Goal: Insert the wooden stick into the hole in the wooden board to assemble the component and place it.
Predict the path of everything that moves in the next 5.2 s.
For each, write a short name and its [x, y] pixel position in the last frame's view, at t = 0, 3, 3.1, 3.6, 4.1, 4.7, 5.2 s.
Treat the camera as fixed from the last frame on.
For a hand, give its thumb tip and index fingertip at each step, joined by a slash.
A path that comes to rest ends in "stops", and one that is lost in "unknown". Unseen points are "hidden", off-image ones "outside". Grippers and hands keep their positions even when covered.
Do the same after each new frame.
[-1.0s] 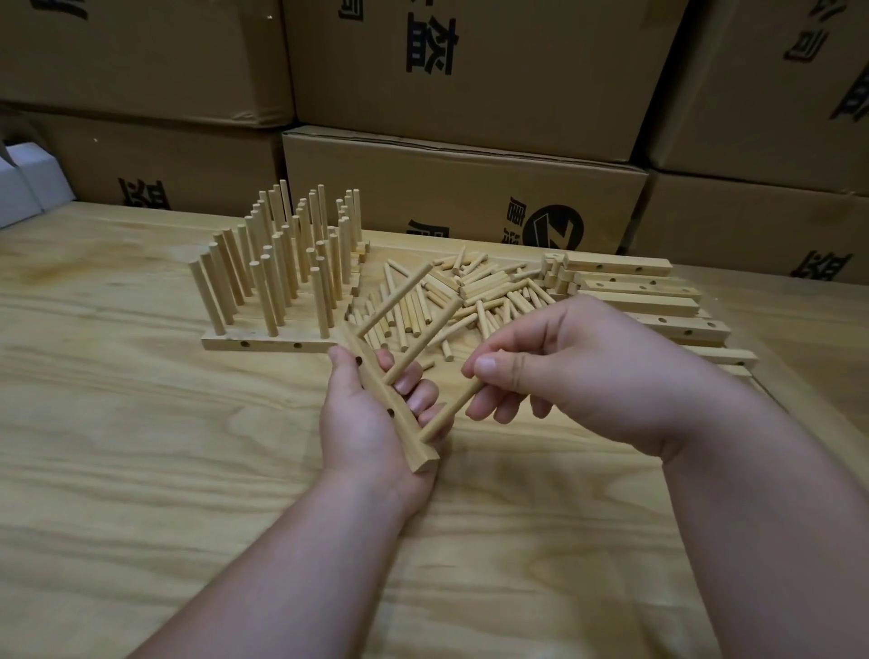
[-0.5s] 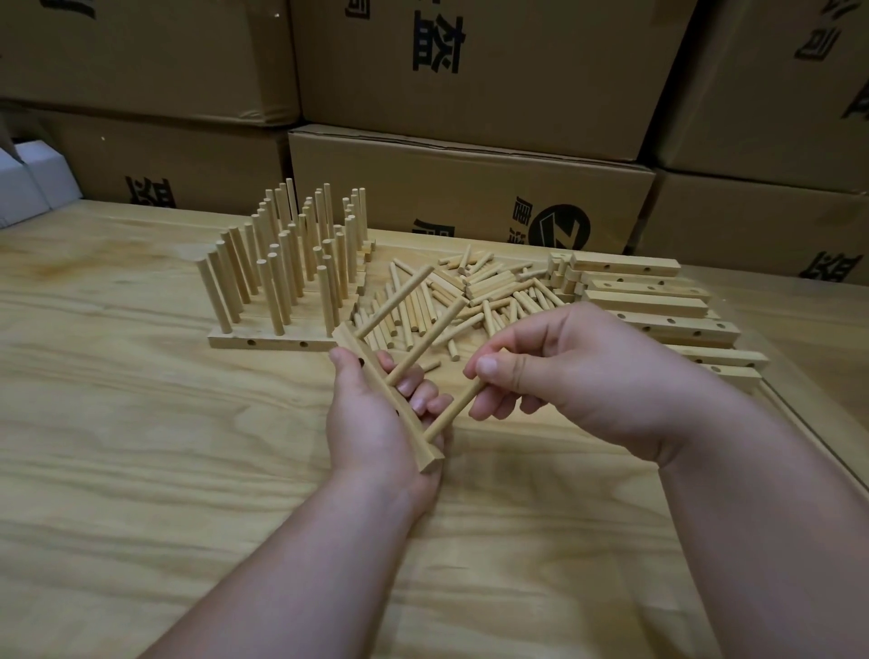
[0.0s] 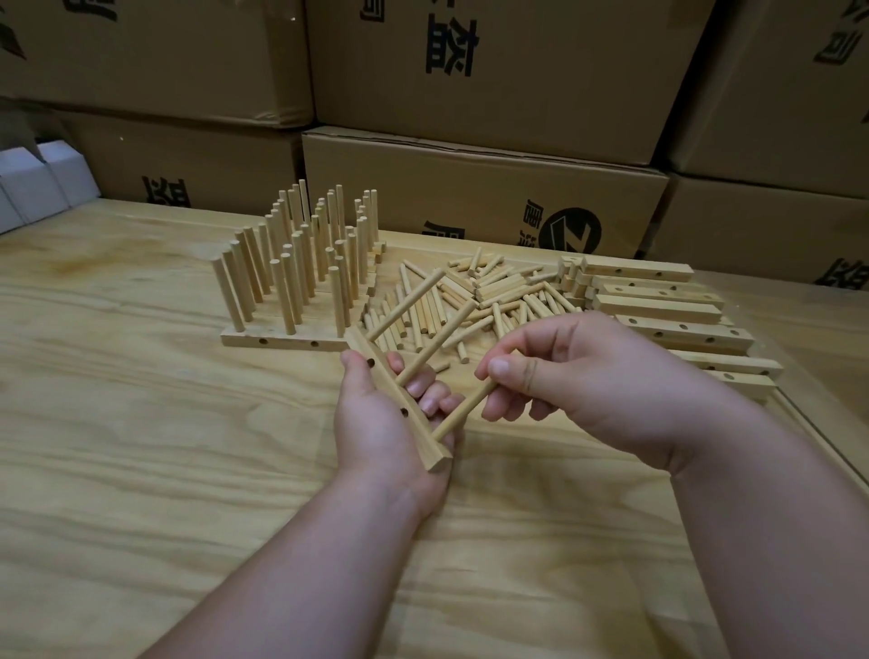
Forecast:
wooden board with two sticks fitted: [398, 398] [293, 352] stops
wooden stick: [466, 406] [342, 315] stops
pale wooden board with holes: [737, 385] [737, 385] [737, 385] [729, 380] [641, 325] [511, 379] [504, 382]
left hand: [350, 341]/[400, 364] [529, 406]/[538, 361] [518, 411]/[533, 366] [513, 406]/[536, 376] [521, 408]/[542, 376] [463, 349]/[493, 350] [467, 352]/[499, 352]
right hand: [487, 364]/[477, 379] [522, 330]/[527, 309] [580, 329]/[578, 325] [636, 386]/[624, 359] [609, 333]/[616, 328] [520, 377]/[515, 351] [510, 389]/[524, 350]

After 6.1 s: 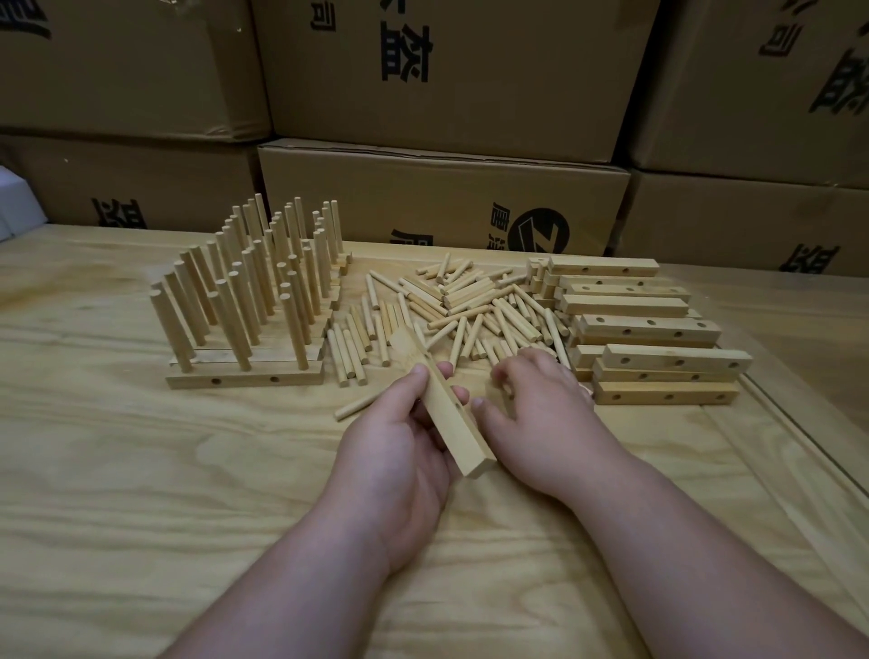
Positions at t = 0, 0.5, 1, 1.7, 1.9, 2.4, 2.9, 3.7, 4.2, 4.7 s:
pale wooden board with holes: [443, 402] [437, 402] [427, 401] [413, 402] [412, 402] [413, 404] [419, 412] [428, 421] [436, 424] [443, 433]
wooden stick: hidden [509, 380] [482, 384] [447, 369] [453, 353] [488, 320] [516, 326] [484, 339] [492, 337] [499, 334]
wooden stick: hidden [498, 385] [474, 393] [472, 451] [460, 434] [454, 427] [462, 432] [465, 443] [470, 446] [475, 446]
wooden stick: hidden hidden [474, 433] [472, 468] [460, 474] [443, 497] [446, 509] hidden hidden hidden
left hand: [426, 362]/[461, 360] [420, 362]/[455, 361] [401, 360]/[436, 354] [396, 362]/[431, 356] [396, 361]/[428, 353] [396, 367]/[427, 354] [389, 353]/[430, 357] [414, 346]/[451, 359] [435, 348]/[463, 358] [446, 358]/[471, 368]
right hand: [477, 396]/[492, 370] [505, 390]/[521, 379] [470, 386]/[503, 407] [449, 390]/[472, 426] [455, 377]/[437, 407] [476, 354]/[481, 289] [505, 330]/[491, 304] [510, 325]/[501, 336] [513, 319]/[494, 327] [518, 310]/[494, 325]

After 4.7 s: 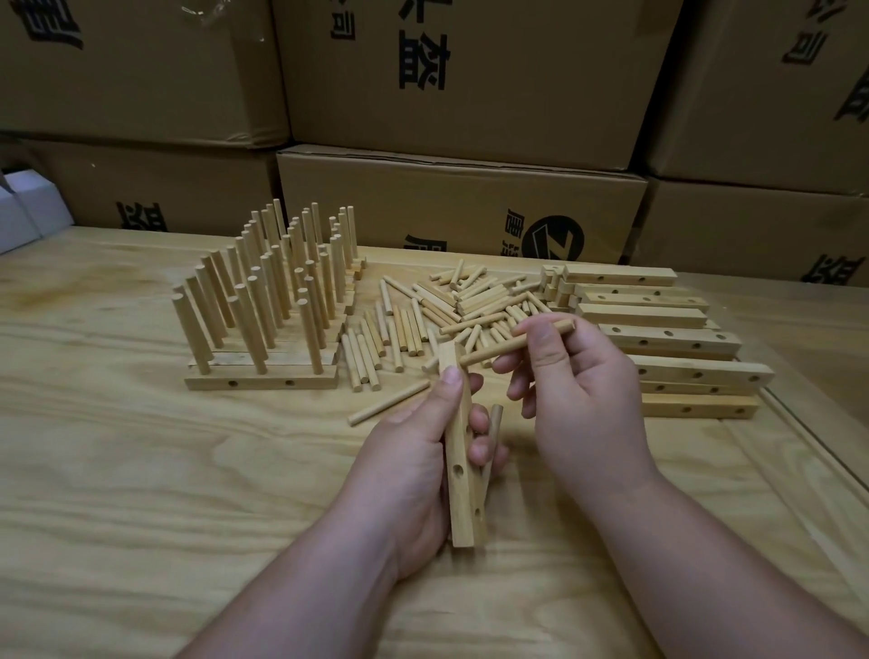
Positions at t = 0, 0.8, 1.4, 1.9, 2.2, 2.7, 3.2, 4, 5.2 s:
pale wooden board with holes: [459, 443] [455, 448] [456, 455] [457, 460] [454, 463] [455, 466] [431, 439] [436, 437] [437, 444]
wooden stick: [515, 344] [506, 351] [506, 355] [497, 356] [489, 360] [486, 357] [431, 326] [426, 326] [415, 336]
wooden stick: [489, 455] [486, 467] [493, 477] [494, 479] [489, 486] [490, 486] [470, 440] [479, 378] [469, 385]
left hand: [461, 366]/[485, 376] [449, 367]/[485, 390] [431, 364]/[489, 393] [437, 368]/[485, 402] [431, 371]/[479, 410] [433, 373]/[478, 421] [390, 359]/[442, 371] [383, 361]/[435, 364] [377, 370]/[463, 373]
right hand: [535, 320]/[510, 335] [507, 336]/[493, 349] [512, 336]/[497, 344] [499, 338]/[482, 349] [492, 340]/[474, 352] [488, 339]/[474, 351] [484, 355]/[480, 348] [506, 350]/[497, 356] [464, 361]/[455, 371]

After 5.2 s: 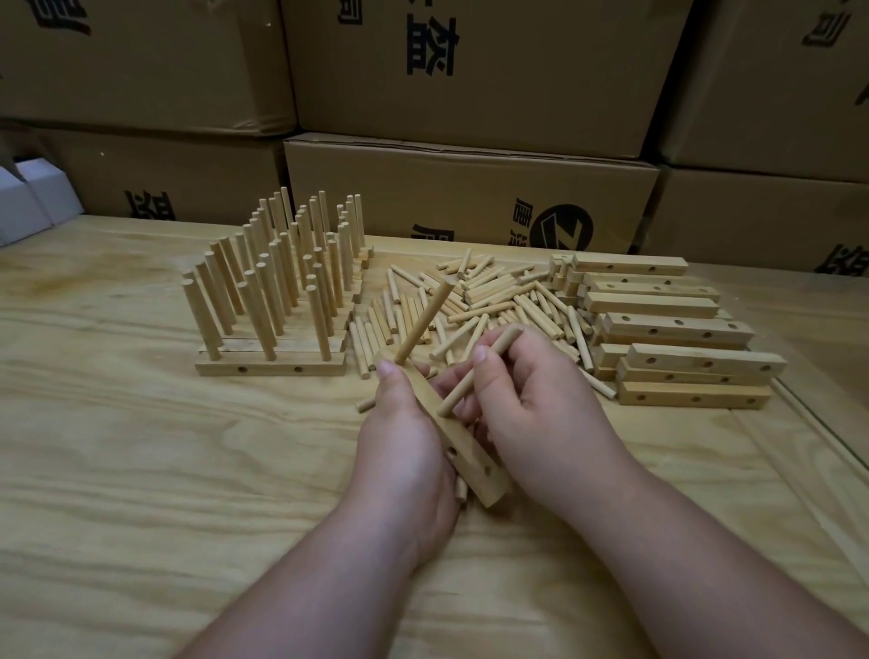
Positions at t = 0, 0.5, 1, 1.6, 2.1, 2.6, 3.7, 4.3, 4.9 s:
pale wooden board with holes: [445, 429] [442, 426] [441, 423] [437, 423] [419, 421] [423, 423] [403, 419] stops
wooden stick: [424, 322] [427, 322] [426, 323] [423, 315] [375, 304] [393, 307] [383, 313] [388, 312] [401, 312]
wooden stick: [478, 371] [472, 375] [472, 379] [462, 373] [398, 358] [421, 366] [424, 357] [429, 361] [438, 366]
wooden stick: [462, 489] [469, 497] [464, 493] [459, 488] [462, 430] [519, 399] [484, 415] [485, 431] [486, 434]
left hand: [386, 356]/[472, 359] [390, 352]/[475, 382] [392, 354]/[464, 367] [388, 352]/[474, 368] [381, 342]/[423, 352] [376, 339]/[432, 351] [344, 346]/[394, 356] [342, 340]/[397, 358] [347, 338]/[406, 352]
right hand: [473, 348]/[463, 357] [461, 355]/[454, 367] [465, 361]/[459, 367] [450, 371]/[448, 364] [476, 365]/[468, 419] [519, 331]/[505, 363] [476, 399]/[466, 420] [486, 417]/[474, 442] [482, 415]/[477, 440]

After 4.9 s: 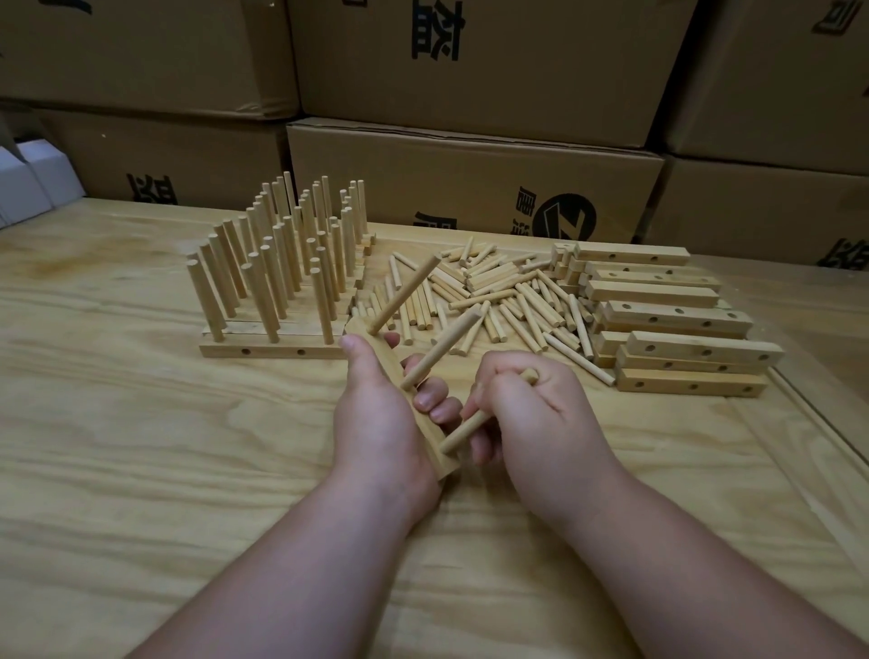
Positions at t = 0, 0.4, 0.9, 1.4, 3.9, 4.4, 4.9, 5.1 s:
pale wooden board with holes: [405, 401] [407, 401] [408, 399] [409, 392] [266, 361] stops
wooden stick: [403, 295] [407, 294] [415, 295] [384, 292] [194, 313] stops
wooden stick: [440, 349] [444, 353] [451, 351] [437, 331] [255, 316] stops
wooden stick: [486, 413] [487, 417] [493, 417] [492, 373] [315, 318] stops
darker wooden board with holes: [691, 383] [691, 383] [691, 383] [691, 383] [691, 383] [673, 378] [574, 404] [556, 398]
left hand: [350, 320]/[409, 335] [355, 320]/[409, 335] [353, 323]/[412, 340] [338, 336]/[396, 336] unknown
right hand: [483, 396]/[478, 421] [480, 405]/[477, 435] [487, 396]/[487, 425] [441, 384]/[458, 384] [447, 353]/[441, 366] [665, 390]/[656, 365] [579, 413]/[567, 394] [566, 412]/[569, 405]

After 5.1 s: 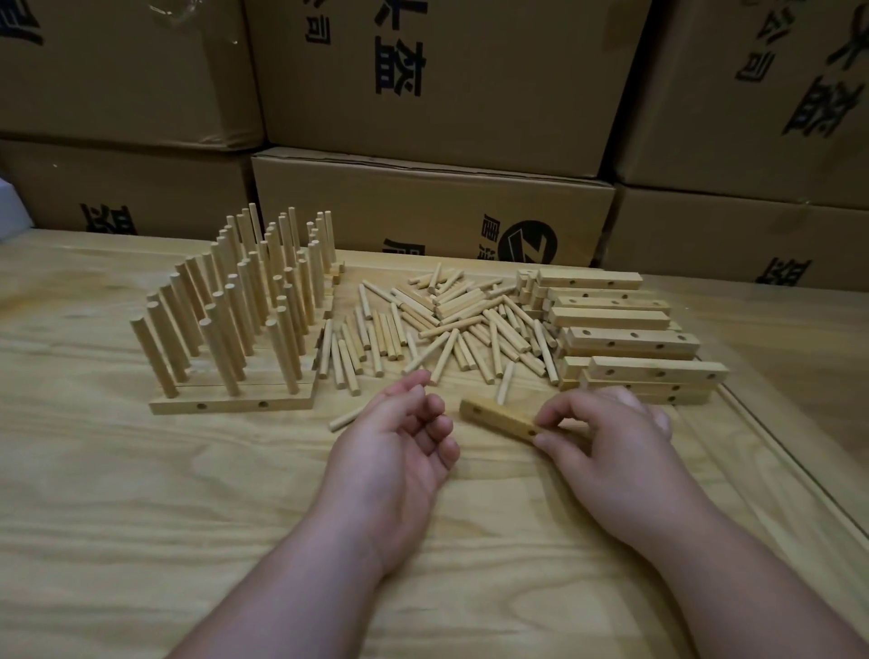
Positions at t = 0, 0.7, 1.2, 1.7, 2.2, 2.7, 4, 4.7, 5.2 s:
darker wooden board with holes: [523, 428] [415, 438] [419, 447] [427, 451] [431, 449] [436, 453] [416, 450] stops
wooden stick: [505, 385] [505, 385] [514, 397] [476, 378] [474, 376] [482, 373] [433, 344] stops
left hand: [427, 393]/[435, 370] [397, 362]/[436, 377] [399, 367]/[446, 370] [412, 370]/[452, 373] [420, 364]/[446, 396] [436, 369]/[458, 390] [393, 376]/[426, 368] stops
right hand: [534, 440]/[536, 433] [492, 411]/[484, 383] [510, 412]/[519, 411] [504, 392]/[497, 390] [505, 386]/[492, 378] [514, 378]/[500, 360] [464, 440]/[440, 415] [475, 429]/[468, 428] [445, 449]/[423, 421]

